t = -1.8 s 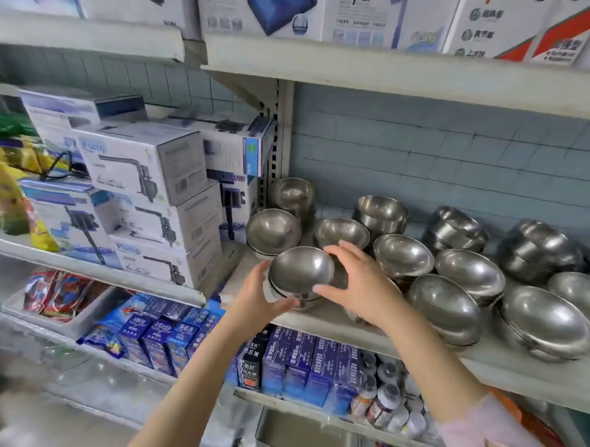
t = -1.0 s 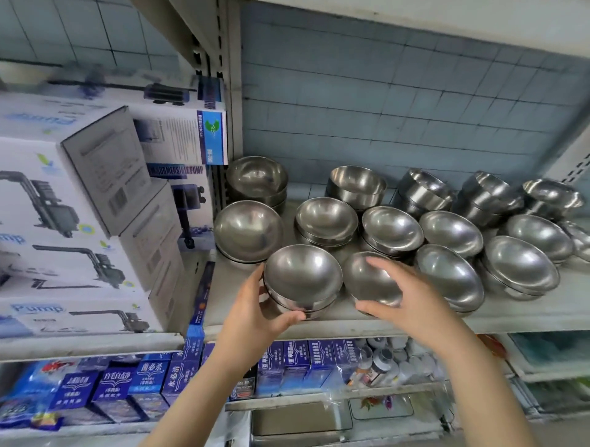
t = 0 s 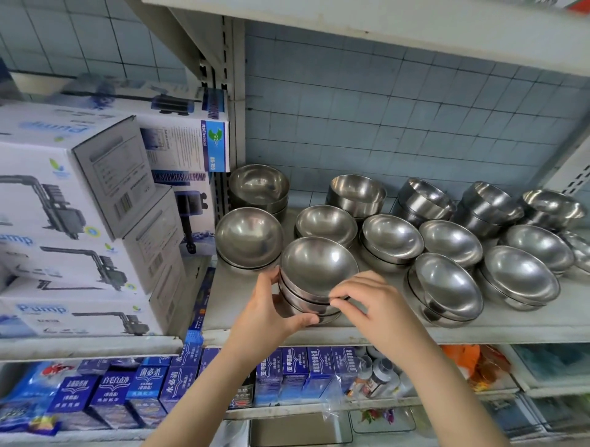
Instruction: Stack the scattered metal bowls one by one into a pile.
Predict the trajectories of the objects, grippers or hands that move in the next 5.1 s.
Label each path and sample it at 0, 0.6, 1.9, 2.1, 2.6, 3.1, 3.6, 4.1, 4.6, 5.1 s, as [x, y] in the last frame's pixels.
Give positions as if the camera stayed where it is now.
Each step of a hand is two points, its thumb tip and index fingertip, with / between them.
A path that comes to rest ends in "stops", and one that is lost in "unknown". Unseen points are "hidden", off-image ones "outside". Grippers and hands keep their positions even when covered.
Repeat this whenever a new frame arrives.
nested pair of steel bowls: [312, 302] [321, 303] [330, 307] [333, 307] [350, 307] [353, 308] [362, 309] [344, 307] [315, 304] [308, 304]
steel bowl: [318, 269] [324, 270] [332, 293] [333, 294] [348, 296] [350, 295] [359, 296] [345, 295] [318, 292] [311, 293]
steel bowl: [447, 287] [444, 282] [342, 261] [340, 261] [357, 263] [357, 285] [368, 287] [349, 286] [320, 282] [313, 282]
steel bowl: [437, 314] [437, 314] [437, 314] [437, 291] [454, 260] [363, 251] [364, 251] [350, 250] [323, 248] [319, 246]
left hand: [320, 319]/[283, 267] [331, 320]/[291, 271] [339, 319]/[302, 273] [337, 315]/[303, 266] [369, 319]/[321, 263] [369, 318]/[326, 260] [298, 247]/[292, 228] [274, 266]/[226, 216] [268, 270]/[225, 218] [262, 277]/[221, 224]
right hand: [332, 299]/[329, 300] [424, 305]/[430, 286] [372, 296]/[369, 257] [428, 316]/[427, 291] [475, 297]/[467, 285] [395, 280]/[384, 275] [381, 318]/[400, 246] [357, 314]/[380, 251] [328, 310]/[354, 254] [316, 310]/[346, 251]

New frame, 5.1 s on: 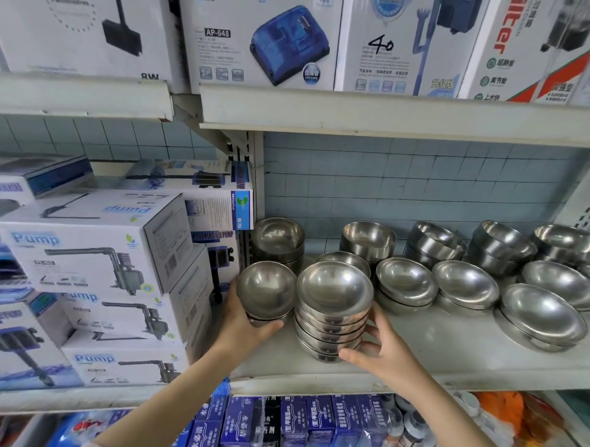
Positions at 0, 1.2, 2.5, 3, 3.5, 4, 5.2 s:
nested pair of steel bowls: [329, 349] [307, 341] stops
steel bowl: [331, 337] [309, 329] stops
steel bowl: [332, 326] [310, 319] stops
steel bowl: [335, 291] [315, 286] stops
nested pair of steel bowls: [266, 291] [332, 250] [418, 328] [397, 322] [394, 322] [394, 322] [391, 344]
steel bowl: [407, 281] [407, 281] [407, 281] [407, 281] [407, 281] [405, 276] [393, 311]
left hand: [284, 323]/[245, 274] [347, 294]/[299, 227] [426, 369]/[379, 298] [399, 360]/[359, 293] [398, 359]/[354, 294] [401, 359]/[363, 296] [399, 351]/[361, 298]
right hand: [336, 355]/[361, 295] [420, 279]/[404, 241] [443, 362]/[444, 322] [420, 353]/[424, 313] [442, 312]/[437, 281] [429, 299]/[425, 295] [425, 338]/[418, 331]

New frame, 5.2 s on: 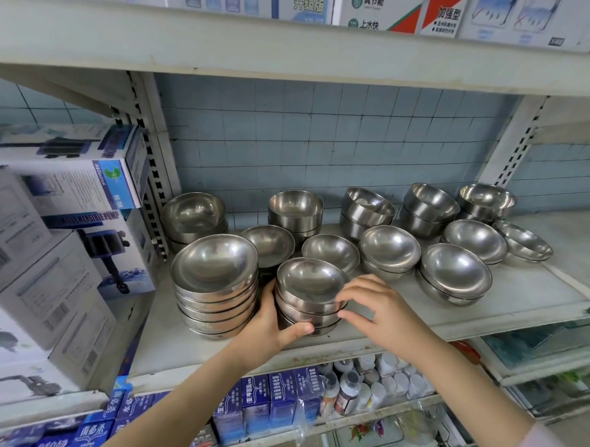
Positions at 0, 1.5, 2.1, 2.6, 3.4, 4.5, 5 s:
nested pair of steel bowls: [309, 318] [317, 315] [311, 319] [335, 313] [351, 291] [315, 309] [316, 310]
steel bowl: [312, 284] [307, 283] [310, 304] [334, 301] [349, 282] [315, 297] [315, 300]
steel bowl: [332, 253] [354, 220] [313, 273] [337, 268] [349, 254] [317, 287] [315, 289]
steel bowl: [389, 248] [389, 248] [389, 248] [389, 246] [384, 216] [317, 257] [314, 258]
steel bowl: [455, 270] [455, 270] [455, 270] [455, 270] [455, 270] [455, 270] [439, 272]
left hand: [314, 325]/[281, 273] [326, 326]/[277, 281] [319, 326]/[275, 280] [343, 323]/[301, 281] [362, 304]/[319, 267] [327, 320]/[281, 281] [419, 298]/[407, 291]
right hand: [337, 310]/[333, 303] [364, 246]/[360, 243] [336, 300]/[327, 288] [398, 272]/[392, 258] [404, 242]/[398, 238] [394, 290]/[393, 266] [455, 271]/[452, 255]

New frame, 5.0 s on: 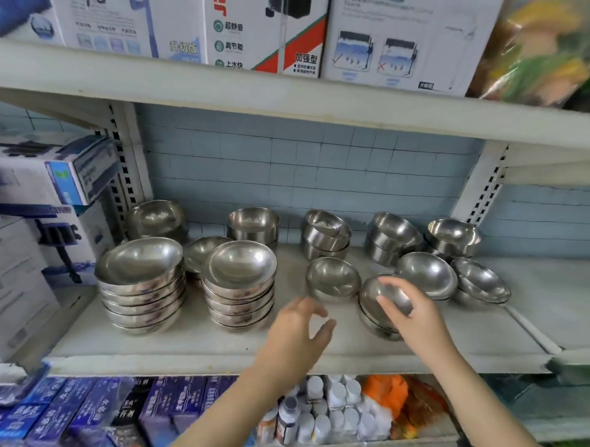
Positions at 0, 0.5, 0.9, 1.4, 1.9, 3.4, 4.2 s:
steel bowl: [333, 279] [336, 277] [332, 289] [329, 304] [329, 324] [327, 327] [346, 314]
steel bowl: [384, 300] [390, 300] [397, 299] [369, 283] [337, 297] [330, 319] [346, 307]
steel bowl: [377, 328] [377, 328] [377, 328] [377, 328] [377, 328] [340, 289] [352, 280]
left hand: [331, 319]/[325, 311] [358, 300]/[320, 260] [346, 320]/[309, 272] [342, 336]/[313, 278] [340, 337]/[313, 285] [337, 339]/[314, 289] [361, 323]/[315, 282]
right hand: [378, 298]/[377, 281] [394, 328]/[406, 272] [396, 322]/[415, 275] [360, 310]/[385, 261] [333, 322]/[354, 271] [331, 316]/[358, 264] [425, 299]/[421, 294]

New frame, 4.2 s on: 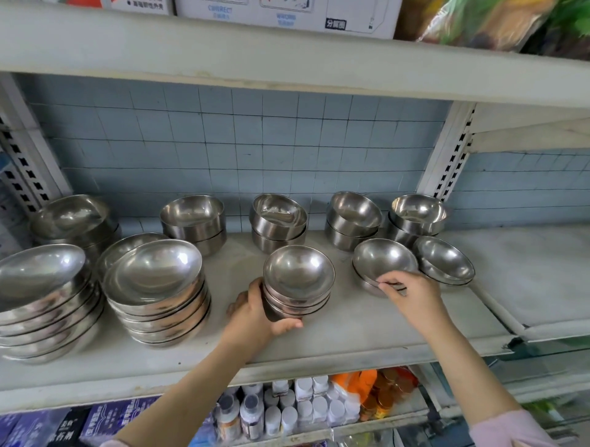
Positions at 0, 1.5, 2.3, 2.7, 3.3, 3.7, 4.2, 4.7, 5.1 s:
steel bowl: [295, 312] [297, 312] [291, 315] [289, 313] [296, 315] [301, 315] [302, 312] [312, 302] [321, 292]
steel bowl: [296, 303] [298, 305] [293, 306] [290, 305] [296, 306] [300, 306] [302, 304] [312, 295] [321, 285]
steel bowl: [299, 274] [299, 295] [291, 298] [288, 297] [296, 298] [302, 298] [303, 296] [313, 287] [323, 278]
steel bowl: [384, 261] [298, 264] [298, 286] [296, 287] [298, 289] [301, 289] [301, 286] [312, 278] [322, 271]
steel bowl: [371, 286] [382, 270] [294, 257] [298, 256] [299, 257] [301, 256] [299, 255] [311, 248] [320, 242]
left hand: [305, 324]/[262, 278] [305, 322]/[271, 280] [302, 322]/[271, 274] [293, 306]/[269, 259] [293, 302]/[269, 258] [297, 301]/[252, 250] [297, 299]/[259, 252] [320, 305]/[279, 265] [330, 295]/[286, 258]
right hand: [381, 288]/[377, 282] [378, 294]/[376, 286] [302, 291]/[311, 240] [303, 296]/[321, 248] [312, 290]/[322, 246] [313, 289]/[328, 228] [311, 287]/[323, 235] [339, 288]/[339, 253] [348, 280]/[347, 245]

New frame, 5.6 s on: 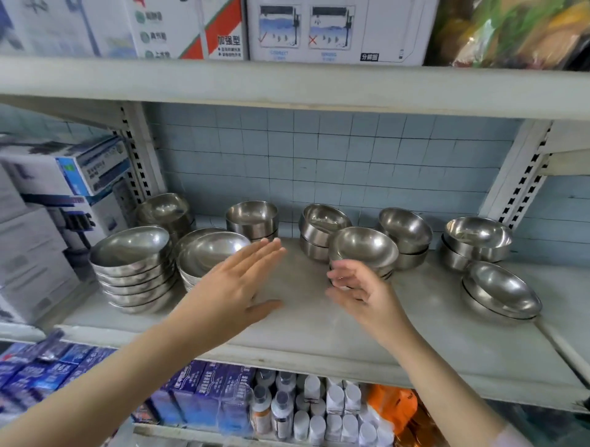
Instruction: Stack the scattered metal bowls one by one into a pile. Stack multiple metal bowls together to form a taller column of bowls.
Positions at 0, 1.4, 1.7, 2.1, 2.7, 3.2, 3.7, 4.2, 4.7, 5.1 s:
steel bowl: [211, 253] [269, 237] [277, 233] stops
nested pair of steel bowls: [191, 239] [206, 251] [210, 253] [209, 253] [215, 267] [241, 289] [243, 301] [403, 318] [460, 310] [446, 294]
left hand: [285, 301]/[284, 247] [208, 255]/[184, 252] [222, 267]/[208, 257] [224, 266]/[214, 260] [221, 278]/[208, 269] [233, 317]/[238, 299] [225, 340]/[213, 262] [398, 355]/[374, 278] [471, 337]/[440, 282] [468, 321]/[431, 270]
right hand: [325, 294]/[330, 267] [250, 285]/[290, 244] [257, 283]/[297, 243] [259, 280]/[297, 242] [285, 288]/[284, 298] [259, 279]/[251, 280] [274, 297]/[264, 289] [449, 320]/[446, 304] [500, 316]/[503, 298] [497, 309]/[546, 273]

